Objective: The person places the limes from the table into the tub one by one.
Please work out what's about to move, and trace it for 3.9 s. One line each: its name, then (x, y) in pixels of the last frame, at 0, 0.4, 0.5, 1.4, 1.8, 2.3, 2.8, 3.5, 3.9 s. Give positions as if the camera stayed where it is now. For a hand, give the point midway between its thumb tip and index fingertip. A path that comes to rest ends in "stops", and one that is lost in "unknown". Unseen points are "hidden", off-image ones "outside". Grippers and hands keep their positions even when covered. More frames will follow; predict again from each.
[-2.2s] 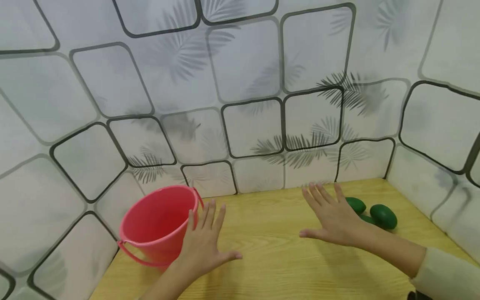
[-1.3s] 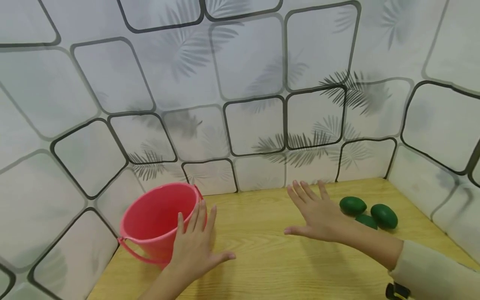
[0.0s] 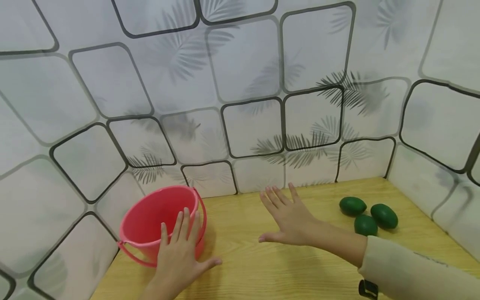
left hand: (211, 235) (207, 238) (206, 239) (198, 243) (191, 246) (183, 247) (179, 246) (174, 243) (167, 241)

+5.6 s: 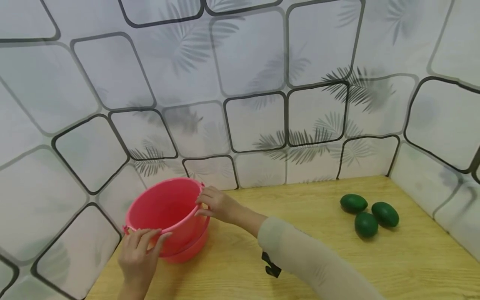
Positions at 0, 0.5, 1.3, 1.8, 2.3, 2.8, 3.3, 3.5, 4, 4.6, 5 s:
pink plastic bucket: (168, 218) (175, 217) (178, 216) (181, 217) (182, 217) (188, 217) (194, 217) (197, 217) (204, 216) (210, 217) (216, 216)
left hand: (162, 231) (163, 234) (158, 230) (158, 232) (160, 233) (166, 233) (172, 233) (175, 233) (183, 231) (189, 230) (196, 231)
right hand: (196, 210) (200, 214) (200, 213) (204, 214) (207, 216) (212, 217) (218, 216) (221, 216) (229, 216) (236, 216) (242, 217)

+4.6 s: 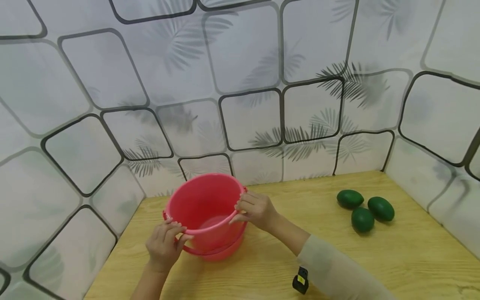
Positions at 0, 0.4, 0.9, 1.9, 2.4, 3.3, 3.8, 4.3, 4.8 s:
pink plastic bucket: (207, 217) (213, 216) (220, 216) (234, 217) (243, 218) (251, 220) (256, 226) (263, 230) (267, 227)
left hand: (186, 231) (192, 231) (201, 232) (217, 234) (223, 234) (232, 239) (237, 248) (234, 248) (238, 244)
right hand: (233, 215) (240, 216) (248, 216) (265, 221) (273, 223) (282, 229) (290, 237) (297, 243) (303, 236)

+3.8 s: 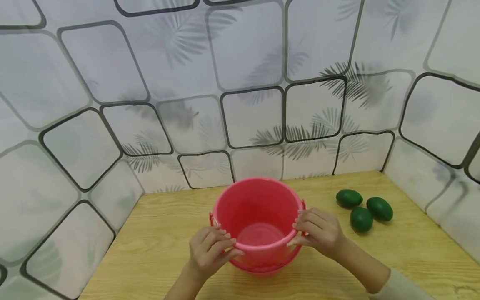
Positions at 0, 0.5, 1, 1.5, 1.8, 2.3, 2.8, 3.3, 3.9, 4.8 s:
pink plastic bucket: (258, 225) (265, 229) (269, 226) (271, 229) stops
right hand: (292, 236) (298, 242) (305, 236) (310, 237) (312, 238) (312, 239) (312, 238) (313, 238) (320, 236) (331, 225)

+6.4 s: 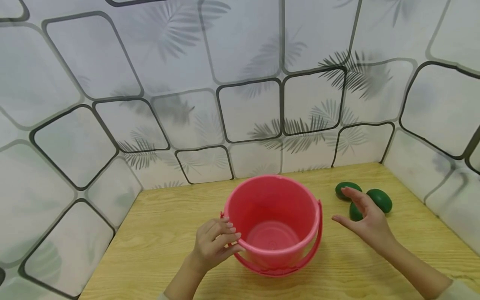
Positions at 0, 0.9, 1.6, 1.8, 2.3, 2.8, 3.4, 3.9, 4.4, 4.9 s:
right hand: (338, 204) (348, 197) (353, 195) (353, 195) (354, 197) (354, 196) (353, 201) (354, 203) (348, 208) (345, 211)

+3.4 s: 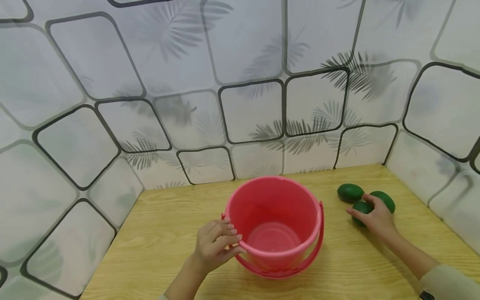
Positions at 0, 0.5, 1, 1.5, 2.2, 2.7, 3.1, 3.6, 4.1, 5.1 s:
green lime: (362, 213) (363, 213) (360, 217) (358, 217) (358, 217) (358, 217) (358, 217) (356, 216) stops
right hand: (355, 203) (356, 205) (351, 210) (347, 213) (348, 214) (348, 214) (348, 214) (346, 213) (343, 212) (343, 215)

